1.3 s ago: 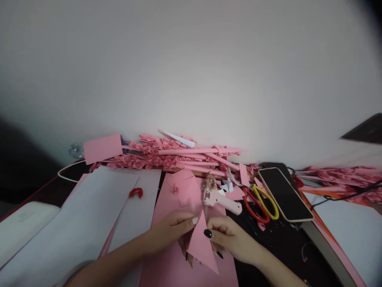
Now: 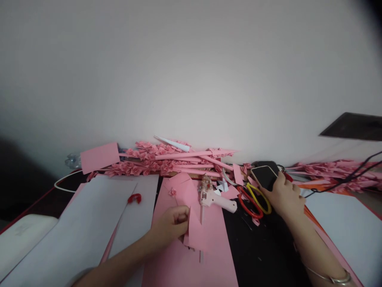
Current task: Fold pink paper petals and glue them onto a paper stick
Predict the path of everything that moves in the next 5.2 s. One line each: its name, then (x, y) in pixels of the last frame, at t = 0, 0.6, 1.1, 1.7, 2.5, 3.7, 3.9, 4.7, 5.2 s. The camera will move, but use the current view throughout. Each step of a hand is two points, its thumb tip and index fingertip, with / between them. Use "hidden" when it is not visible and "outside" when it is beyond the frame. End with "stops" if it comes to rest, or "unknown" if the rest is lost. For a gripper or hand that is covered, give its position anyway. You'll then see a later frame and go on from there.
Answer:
small pink paper square: (195, 226) (190, 215) (192, 223) (197, 220) stops
left hand: (196, 225)/(193, 226) (194, 211)/(193, 213) (193, 216)/(191, 217) (193, 214)/(192, 217) (191, 217)/(199, 212) (191, 218)/(197, 213) stops
right hand: (263, 182)/(280, 171) (250, 181)/(255, 167) (198, 240)/(195, 209) (205, 210)/(202, 220) (202, 214)/(196, 216) (201, 215)/(193, 208) (200, 219)/(192, 208) stops

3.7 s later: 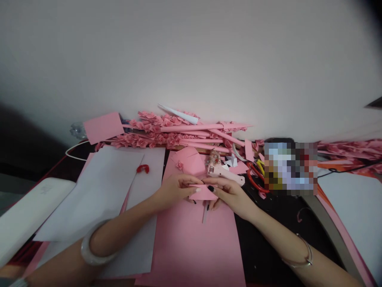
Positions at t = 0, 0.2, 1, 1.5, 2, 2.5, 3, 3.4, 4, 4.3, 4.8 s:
small pink paper square: (203, 193) (203, 193) (203, 193) (204, 193) (203, 193) (203, 193) (203, 193) (204, 192) (205, 205) (206, 205) (205, 195)
left hand: (199, 190)/(205, 186) (199, 191)/(206, 186) (200, 190)/(206, 185) (198, 191)/(206, 184) (198, 190)/(206, 185) (197, 191)/(207, 185) (197, 192)/(205, 185) (197, 191)/(202, 192) (201, 202)/(200, 209) (201, 203)/(200, 208) (199, 195)/(196, 200)
right hand: (209, 188)/(201, 181) (208, 191)/(200, 181) (209, 191)/(201, 181) (209, 192)/(201, 181) (209, 192)/(201, 181) (209, 192)/(201, 182) (208, 192)/(201, 184) (208, 191)/(204, 189) (207, 199)/(211, 208) (208, 196)/(223, 206) (212, 190)/(216, 196)

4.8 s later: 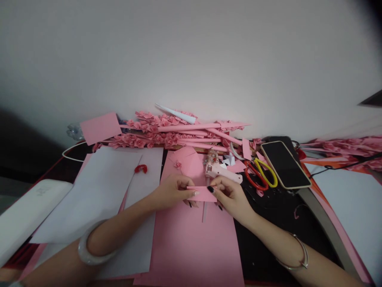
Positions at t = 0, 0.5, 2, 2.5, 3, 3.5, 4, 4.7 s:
left hand: (197, 194)/(194, 199) (196, 192)/(192, 199) (199, 186)/(201, 185) (198, 187)/(199, 192) (197, 187)/(199, 189) (196, 188)/(201, 185) (196, 188)/(204, 183) (197, 187)/(204, 182)
right hand: (210, 188)/(214, 194) (208, 193)/(211, 200) (207, 190)/(208, 183) (207, 191)/(202, 190) (211, 187)/(209, 196) (210, 188)/(204, 182) (206, 189)/(200, 182) (207, 190)/(200, 183)

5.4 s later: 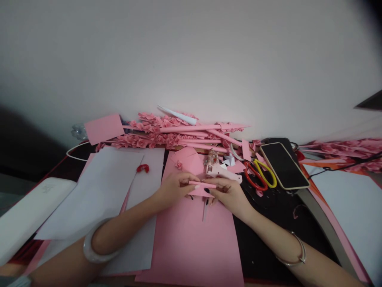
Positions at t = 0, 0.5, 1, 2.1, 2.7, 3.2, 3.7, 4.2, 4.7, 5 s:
small pink paper square: (201, 190) (202, 194) (204, 207) (200, 198) (201, 192) (203, 187) (203, 185) (204, 193) stops
left hand: (197, 187)/(201, 184) (197, 194)/(200, 187) (198, 206)/(202, 196) (199, 189)/(192, 196) (198, 183)/(191, 181) (201, 192)/(203, 182) (196, 184)/(193, 192) (198, 185)/(202, 182) (193, 190)/(203, 187) (195, 179)/(198, 189)
right hand: (207, 191)/(201, 182) (206, 194)/(206, 192) (206, 200)/(218, 207) (206, 193)/(213, 200) (208, 187)/(215, 193) (208, 195)/(210, 190) (211, 182)/(209, 184) (215, 188)/(208, 183) (219, 191)/(210, 186) (223, 188)/(211, 190)

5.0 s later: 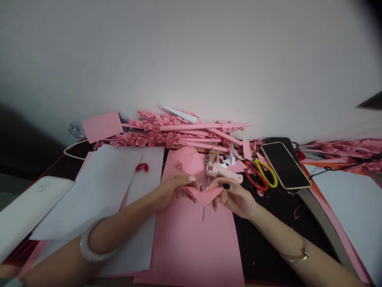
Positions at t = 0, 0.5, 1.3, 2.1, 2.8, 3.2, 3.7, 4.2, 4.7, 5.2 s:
small pink paper square: (204, 195) (202, 201) (203, 195) (205, 195) (199, 184) (203, 179) (205, 189) (207, 197) (206, 193) (199, 185)
left hand: (195, 178)/(198, 188) (196, 180)/(186, 191) (193, 177)/(189, 188) (205, 206)/(204, 188) (194, 176)/(186, 184) (199, 178)/(200, 177) (196, 182)/(202, 179) (194, 191)/(201, 191) (185, 177)/(182, 182) (186, 171)/(183, 172)
right hand: (224, 188)/(212, 190) (222, 180)/(226, 196) (225, 174)/(223, 192) (226, 174)/(224, 186) (205, 198)/(204, 191) (214, 182)/(212, 182) (215, 187)/(209, 181) (228, 190)/(212, 194) (226, 180)/(223, 190) (221, 186)/(212, 172)

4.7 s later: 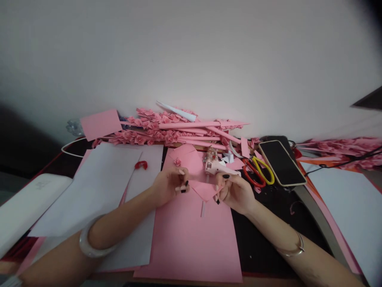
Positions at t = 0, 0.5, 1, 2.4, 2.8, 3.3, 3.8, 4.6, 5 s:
small pink paper square: (204, 190) (198, 182) (206, 177) (202, 177) (203, 181) (200, 183) (203, 183) (205, 183) (203, 170)
left hand: (184, 174)/(181, 179) (185, 168)/(181, 169) (196, 174)/(196, 172) (190, 172)/(188, 192) (192, 174)/(188, 193) (197, 179)/(194, 187) (194, 182)/(195, 185) (194, 177)/(199, 175) (197, 174)/(199, 176)
right hand: (224, 176)/(222, 187) (219, 182)/(211, 169) (214, 176)/(211, 179) (210, 188)/(209, 201) (209, 191)/(211, 204) (211, 186)/(213, 197) (207, 188)/(205, 171) (220, 181)/(210, 176) (215, 178)/(211, 183)

